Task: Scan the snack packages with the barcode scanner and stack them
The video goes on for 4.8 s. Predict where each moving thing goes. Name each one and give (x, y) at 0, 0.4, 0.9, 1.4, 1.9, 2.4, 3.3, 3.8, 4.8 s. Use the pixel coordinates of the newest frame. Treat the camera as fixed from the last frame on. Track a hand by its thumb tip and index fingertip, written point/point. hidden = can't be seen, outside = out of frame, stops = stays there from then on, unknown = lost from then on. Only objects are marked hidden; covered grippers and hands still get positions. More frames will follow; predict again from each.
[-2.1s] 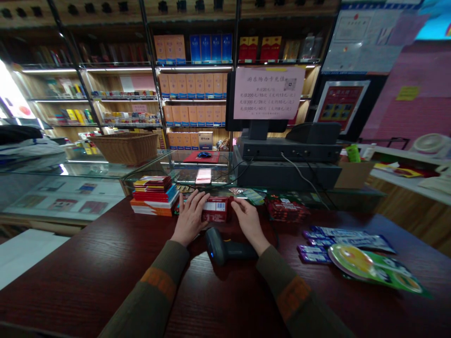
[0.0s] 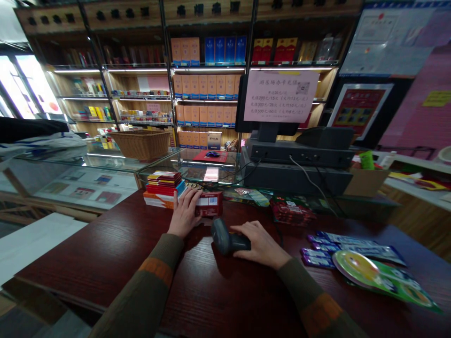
red and teal snack package: (207, 204) (208, 203) (213, 206) (220, 208) (222, 208) (222, 207) (203, 194) (200, 194) (199, 194)
left hand: (198, 212)/(202, 191) (199, 212)/(202, 191) (204, 212)/(207, 193) (208, 214)/(215, 196) (210, 216)/(210, 191) (208, 205)/(206, 198) (188, 197)/(189, 196) (184, 195)/(191, 194) (186, 211)/(192, 196)
right hand: (233, 256)/(230, 231) (234, 264)/(230, 241) (237, 216)/(234, 209) (229, 216)/(229, 208) (231, 214)/(232, 214) (234, 211)/(236, 209) (223, 195)/(219, 195) (219, 196)/(213, 196) (210, 196)/(207, 201)

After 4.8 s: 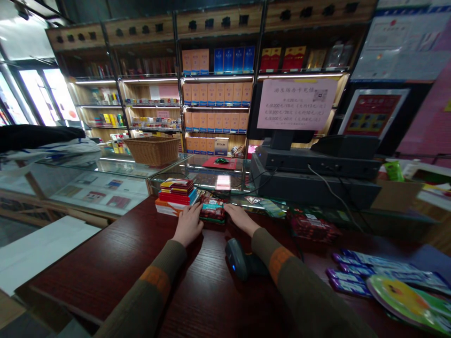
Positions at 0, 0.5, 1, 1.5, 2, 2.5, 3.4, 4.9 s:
dark red and green snack package: (312, 221) (312, 221) (312, 221) (312, 221) (312, 221) (312, 221) (313, 218) (291, 212)
left hand: (199, 220)/(204, 205) (199, 223)/(202, 205) (197, 223)/(201, 205) (202, 220)/(207, 204) (226, 217)/(231, 205) (258, 216)/(263, 204) (296, 225)/(291, 207) (266, 219)/(276, 208)

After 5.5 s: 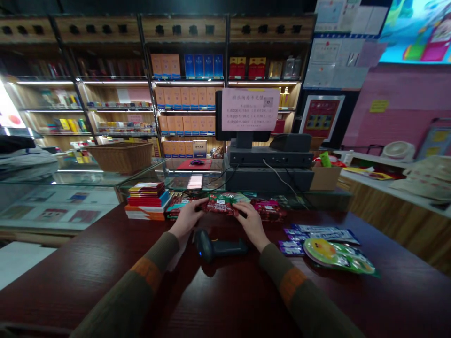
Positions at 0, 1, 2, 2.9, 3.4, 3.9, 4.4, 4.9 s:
dark red and green snack package: (221, 205) (210, 207) (208, 210) (207, 212) (203, 211) (194, 209) (189, 212) (189, 212)
left hand: (203, 213)/(209, 199) (197, 209)/(195, 209) (201, 222)/(200, 196) (201, 225)/(200, 198) (197, 224)/(196, 202) (191, 222)/(186, 200) (186, 224)/(181, 202) (185, 226)/(181, 203)
right hand: (236, 211)/(231, 205) (226, 207)/(227, 212) (224, 206)/(222, 209) (222, 207)/(221, 210) (219, 209)/(216, 206) (221, 218)/(218, 214) (219, 266)/(215, 239) (218, 255)/(212, 237)

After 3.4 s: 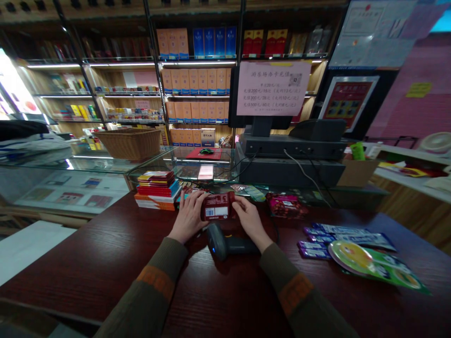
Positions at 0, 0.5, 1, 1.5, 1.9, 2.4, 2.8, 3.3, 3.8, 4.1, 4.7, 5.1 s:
dark red and green snack package: (217, 206) (207, 202) (202, 204) (202, 205) (202, 206) (203, 205) (205, 206) (213, 208) (221, 209) (222, 209) (224, 208) (222, 205)
left hand: (209, 217)/(208, 194) (202, 214)/(197, 192) (197, 217)/(192, 194) (196, 218)/(192, 195) (199, 218)/(195, 195) (195, 218)/(193, 195) (198, 218)/(195, 195) (204, 219)/(204, 197) (211, 219)/(212, 199) (212, 219)/(213, 198) (208, 210)/(206, 198) (205, 208)/(201, 208)
right hand: (233, 203)/(229, 199) (235, 212)/(231, 208) (234, 263)/(228, 234) (232, 252)/(226, 232) (230, 256)/(225, 239) (238, 264)/(229, 238) (244, 263)/(236, 238) (241, 215)/(238, 207) (234, 212)/(232, 208) (235, 212)/(235, 212) (238, 209)/(238, 209) (240, 206)/(239, 209)

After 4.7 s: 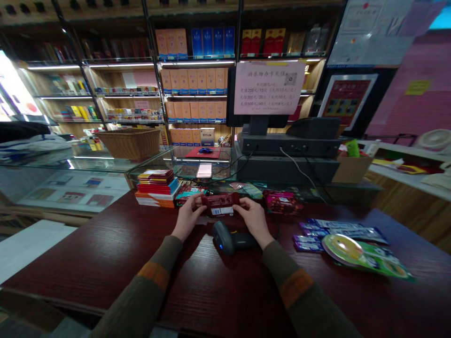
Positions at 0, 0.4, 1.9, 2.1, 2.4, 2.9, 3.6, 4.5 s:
dark red and green snack package: (221, 205) (220, 201) (192, 190) stops
left hand: (206, 206)/(204, 195) (203, 204)/(200, 204) (180, 191)/(179, 183) (186, 200)/(186, 185) (186, 203)/(188, 186) (187, 204)/(189, 186) (187, 204)/(189, 186) (219, 201)/(223, 188)
right hand: (235, 205)/(235, 205) (237, 202)/(236, 205) (209, 194)/(201, 191) unknown

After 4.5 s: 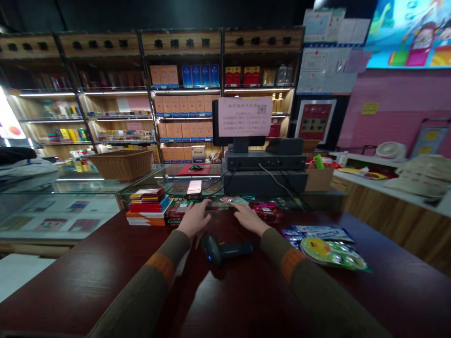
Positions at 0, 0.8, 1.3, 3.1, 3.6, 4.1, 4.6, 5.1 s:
red and pink snack package: (265, 207) (263, 207) (266, 208) hidden (254, 209) (237, 209) (223, 211) (218, 211)
left hand: (208, 215)/(211, 203) (249, 218)/(250, 203) (256, 220)/(257, 203) unknown
right hand: (237, 213)/(229, 203) (277, 209)/(270, 202) (283, 212)/(277, 204) unknown

